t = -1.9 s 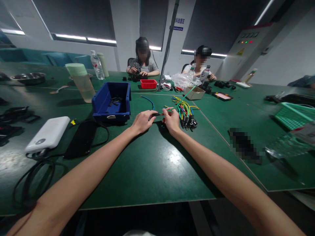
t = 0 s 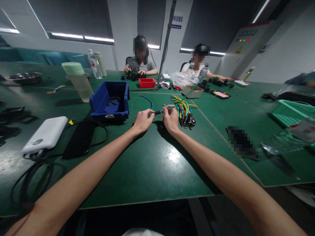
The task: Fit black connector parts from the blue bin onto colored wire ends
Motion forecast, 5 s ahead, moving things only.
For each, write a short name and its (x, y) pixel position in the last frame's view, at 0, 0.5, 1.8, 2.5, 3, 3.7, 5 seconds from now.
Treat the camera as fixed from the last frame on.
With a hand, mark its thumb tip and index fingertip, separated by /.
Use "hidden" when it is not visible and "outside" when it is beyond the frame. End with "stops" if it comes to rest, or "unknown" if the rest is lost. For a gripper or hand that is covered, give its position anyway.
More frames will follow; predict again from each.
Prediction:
green wire: (181, 100) (178, 98) (177, 94) (172, 91) (169, 91) (170, 91) (166, 99)
black connector sleeve: (157, 113) (155, 113) (156, 114) (157, 115) (154, 115) (156, 115) (160, 119)
left hand: (154, 115)/(155, 114) (155, 115)/(155, 116) (155, 117)/(156, 114) (157, 116)/(157, 116) (155, 116)/(154, 117) (154, 116)/(156, 116) (147, 118)/(147, 117)
right hand: (164, 107)/(165, 109) (159, 110)/(161, 108) (160, 110)/(161, 112) (159, 112)/(162, 102) (157, 112)/(158, 106) (159, 112)/(160, 106) (160, 113)/(162, 108)

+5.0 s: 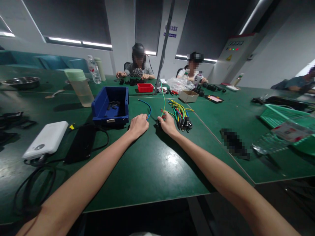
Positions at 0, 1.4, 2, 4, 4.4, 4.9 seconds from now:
green wire: (164, 104) (171, 113) stops
blue wire: (149, 106) (149, 106) (149, 106) (161, 106) (168, 100) (165, 99)
left hand: (146, 121)/(147, 120) (148, 121)/(147, 121) (148, 121)/(147, 122) (148, 117)/(149, 116) (150, 120)/(153, 118) (149, 121)/(152, 121)
right hand: (159, 117)/(160, 111) (186, 114)/(185, 112) (186, 115)/(185, 116) (156, 110)/(154, 115) (160, 111)/(158, 115) (153, 113)/(153, 116)

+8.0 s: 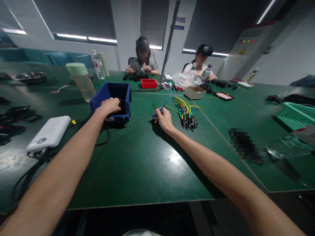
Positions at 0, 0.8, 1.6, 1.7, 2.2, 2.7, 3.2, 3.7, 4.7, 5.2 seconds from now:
blue wire: (167, 99) (168, 99) (171, 104) (172, 102) (174, 102) (172, 101) (170, 101) (169, 100) (167, 99) (171, 102)
black connector sleeve: hidden (115, 85) (150, 113) (152, 113) (153, 113) (153, 114) (153, 114) (153, 115) (153, 113) (154, 112)
left hand: (119, 110)/(119, 108) (116, 88)/(117, 93) (151, 112)/(151, 116) (154, 114)/(153, 116) (154, 113)/(154, 116) (154, 112)/(153, 117) (154, 112)/(153, 118) (153, 113)/(154, 118) (153, 115)/(155, 115) (153, 114)/(154, 112)
right hand: (156, 109)/(156, 112) (156, 109)/(156, 112) (161, 107)/(160, 110) (161, 108)/(160, 110) (163, 107)/(162, 109) (161, 107)/(160, 110) (159, 108)/(159, 111) (157, 108)/(157, 111) (154, 110)/(154, 113) (156, 109)/(157, 111)

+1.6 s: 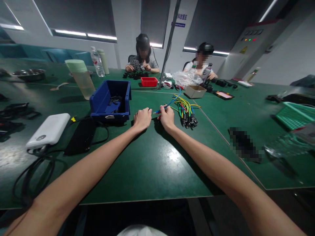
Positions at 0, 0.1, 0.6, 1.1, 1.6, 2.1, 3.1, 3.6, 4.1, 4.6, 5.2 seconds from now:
left hand: (151, 110)/(151, 114) (155, 112)/(153, 114) (154, 111)/(154, 114) (154, 110)/(153, 115) (154, 110)/(153, 116) (154, 111)/(154, 116) (153, 113)/(155, 113) (153, 112)/(155, 110) stops
right hand: (161, 105)/(160, 108) (161, 106)/(160, 108) (163, 105)/(162, 107) (161, 105)/(160, 108) (159, 106)/(159, 109) (157, 106)/(157, 109) (154, 108)/(155, 111) (156, 107)/(157, 109) (155, 108)/(156, 110) (160, 104)/(158, 108) (158, 104)/(157, 108)

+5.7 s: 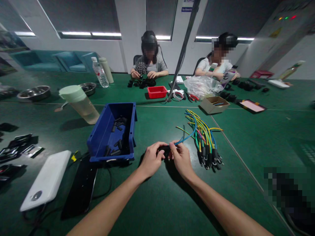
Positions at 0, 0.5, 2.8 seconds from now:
blue wire: (188, 136) (190, 134) (207, 143)
black connector sleeve: (165, 149) (165, 149) (202, 154)
left hand: (163, 152)/(168, 146) (165, 151)/(168, 147) (88, 188)/(81, 173)
right hand: (171, 144)/(170, 145) (171, 144)/(169, 146) (157, 169)/(166, 178)

